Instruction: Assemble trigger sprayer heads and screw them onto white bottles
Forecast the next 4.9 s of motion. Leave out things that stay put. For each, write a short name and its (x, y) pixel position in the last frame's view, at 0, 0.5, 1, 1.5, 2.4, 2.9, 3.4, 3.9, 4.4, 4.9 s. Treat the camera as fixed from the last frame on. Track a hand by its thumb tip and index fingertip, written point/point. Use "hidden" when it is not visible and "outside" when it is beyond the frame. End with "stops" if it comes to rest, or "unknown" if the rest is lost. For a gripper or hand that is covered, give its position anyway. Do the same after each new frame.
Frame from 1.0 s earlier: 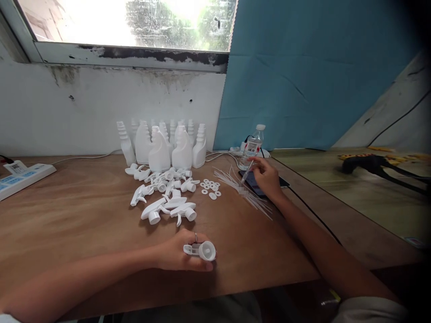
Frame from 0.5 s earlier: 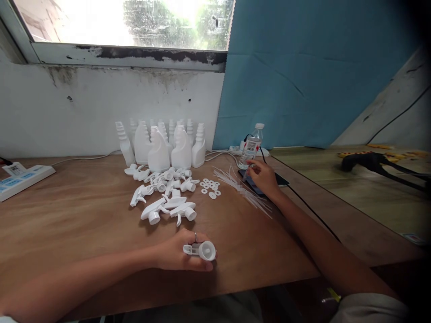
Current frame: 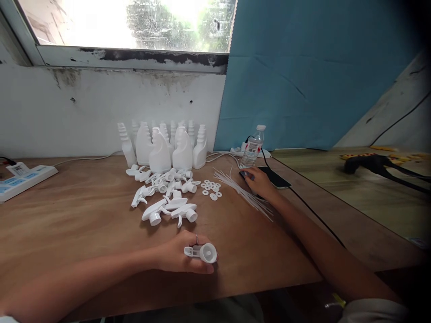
white trigger sprayer head: (202, 253) (199, 257) (194, 240) (195, 234) (193, 231) (193, 231) (193, 231) (196, 227) stops
small white ring gasket: hidden (218, 195) (212, 196) (212, 198) (198, 227) hidden hidden hidden hidden hidden
left hand: (212, 274)/(214, 262) (202, 262)/(212, 249) (201, 250)/(206, 232) (201, 243)/(205, 229) (200, 242)/(200, 221) (199, 240)/(199, 233) (200, 239)/(198, 234) (199, 237)/(195, 227) (199, 238)/(199, 228) (198, 239)/(200, 223)
right hand: (247, 176)/(240, 172) (227, 189)/(220, 190) (216, 197)/(210, 197) (213, 198)/(210, 198) (206, 232)/(200, 232) (205, 235)/(202, 233) (208, 231)/(205, 237) (213, 209)/(205, 208) (238, 187)/(239, 190) (239, 175)/(236, 178)

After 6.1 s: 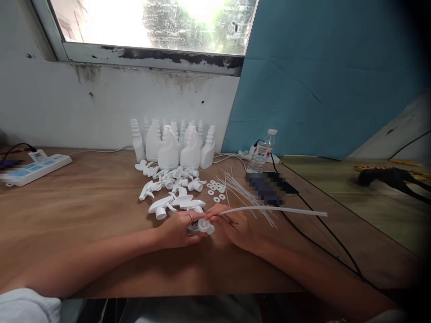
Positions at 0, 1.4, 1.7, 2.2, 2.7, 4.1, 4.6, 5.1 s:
white trigger sprayer head: (203, 227) (201, 226) (199, 226) (198, 228) (207, 202) (244, 136) (211, 132) (197, 146)
white plastic bottle: (168, 151) (168, 151) (168, 151) (168, 151) (168, 151) (167, 172) (190, 201) (189, 206)
thin translucent dip tube: (268, 208) (220, 191) (204, 205) (214, 200) (201, 155) (217, 139) hidden hidden
left hand: (203, 235)/(211, 219) (203, 236)/(208, 223) (203, 236)/(203, 228) (194, 218)/(198, 212) (169, 139)/(161, 133) (189, 165)/(186, 152) (200, 191)/(186, 175) unknown
right hand: (215, 216)/(210, 220) (204, 216)/(210, 223) (202, 220)/(210, 228) (204, 224)/(203, 228) (209, 206)/(209, 190) (240, 143)/(235, 130) (229, 149)/(214, 160) (221, 166)/(206, 178)

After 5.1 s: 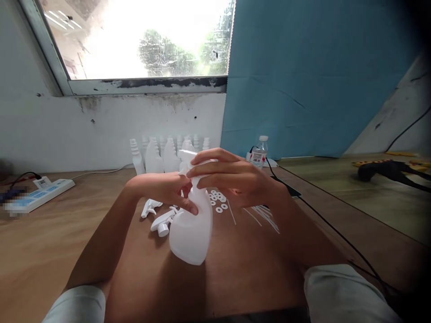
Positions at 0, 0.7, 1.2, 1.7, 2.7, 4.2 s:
white trigger sprayer head: (189, 161) (178, 171) (188, 173) (183, 177) (186, 180) (186, 182)
white plastic bottle: (189, 218) (188, 228) (189, 228) (185, 231) (186, 235) (188, 238)
right hand: (213, 177)/(200, 190) (206, 192)/(196, 208) (211, 163)/(205, 156) (194, 201)/(174, 200) (186, 200)/(176, 211) (197, 196)/(176, 206)

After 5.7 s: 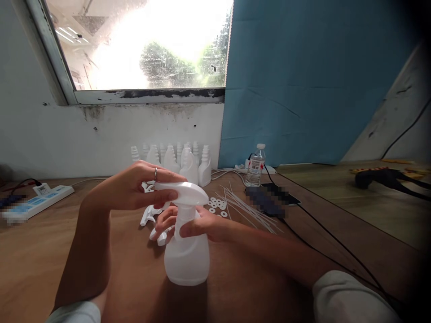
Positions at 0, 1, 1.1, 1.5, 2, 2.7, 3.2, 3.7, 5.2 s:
white trigger sprayer head: (185, 194) (268, 133) (254, 142) (235, 142) (87, 127) (72, 152) (66, 153) (72, 154) (72, 154)
white trigger sprayer head: (160, 233) (160, 233) (160, 233) (160, 233) (160, 233) (160, 233) (160, 233) (160, 233) (189, 253)
white plastic bottle: hidden (240, 172) (215, 192) (188, 187) (99, 160) (88, 180) (83, 182) (89, 184) (89, 184)
left hand: (175, 196)/(189, 187) (149, 205)/(164, 176) (163, 209)/(175, 174) (174, 198)/(183, 178) (104, 165)/(92, 162) (97, 189)/(81, 192) (93, 192)/(77, 193) (128, 197)/(127, 194) (182, 256)/(185, 241)
right hand: (180, 233)/(163, 228) (247, 159)/(255, 156) (231, 179)/(225, 168) (216, 177)/(213, 165) (301, 127)/(293, 126) (320, 129)/(311, 141) (322, 128)/(316, 146) (237, 181)/(241, 189) (215, 218)/(214, 222)

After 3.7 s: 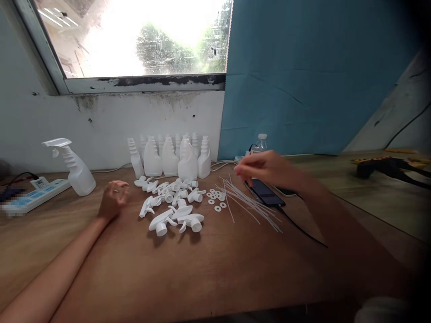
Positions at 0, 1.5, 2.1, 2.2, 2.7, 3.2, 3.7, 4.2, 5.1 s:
white trigger sprayer head: (160, 222) (187, 243) (201, 246) (201, 246) (201, 244) (202, 246) (202, 246) (198, 245) (198, 244)
small white ring gasket: hidden (211, 210) (194, 239) (194, 239) hidden hidden hidden hidden hidden
left hand: (127, 189)/(125, 187) (180, 246)/(184, 232) (201, 253)/(195, 238) (201, 255)/(196, 239) (195, 248)/(195, 235) (194, 250)/(200, 245) (195, 250)/(197, 248) (191, 250)/(195, 243) (192, 251)/(196, 242)
right hand: (236, 172)/(241, 180) (214, 209)/(213, 213) (204, 238)/(195, 240) (204, 240)/(195, 241) (208, 237)/(200, 240) (209, 237)/(201, 247) (207, 239)/(201, 246) (218, 214)/(210, 213) (246, 190)/(244, 193)

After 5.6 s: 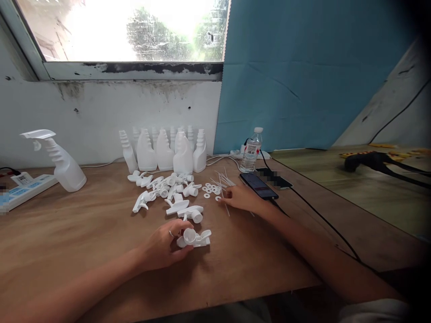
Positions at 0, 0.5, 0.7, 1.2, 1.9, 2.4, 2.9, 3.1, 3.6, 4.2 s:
white trigger sprayer head: (194, 238) (194, 238) (195, 238) (195, 238) (195, 239) (195, 240) (193, 237) (189, 233) (237, 127) (314, 93)
white plastic bottle: (128, 154) (128, 154) (128, 154) (128, 154) (128, 154) (128, 154) (128, 154) (128, 154) (128, 155) (127, 143)
thin translucent dip tube: (223, 193) (224, 187) (225, 173) (227, 193) (194, 185) (204, 198) (191, 191) (223, 169) (208, 156) (230, 116)
left hand: (188, 245)/(191, 231) (188, 246)/(194, 228) (189, 245)/(196, 228) (188, 245)/(195, 228) (190, 246)/(194, 233) (191, 247)/(192, 238) (190, 242)/(189, 215) (192, 235)/(189, 206) (135, 154)/(120, 148) (122, 157)/(117, 143)
right hand: (220, 199)/(229, 201) (226, 197)/(231, 200) (216, 192)/(219, 193) (203, 220)/(206, 218) (188, 228)/(189, 232) (187, 231)/(193, 240) (206, 220)/(197, 222) (201, 221)/(185, 225) (221, 139)/(228, 124) (274, 101)/(270, 90)

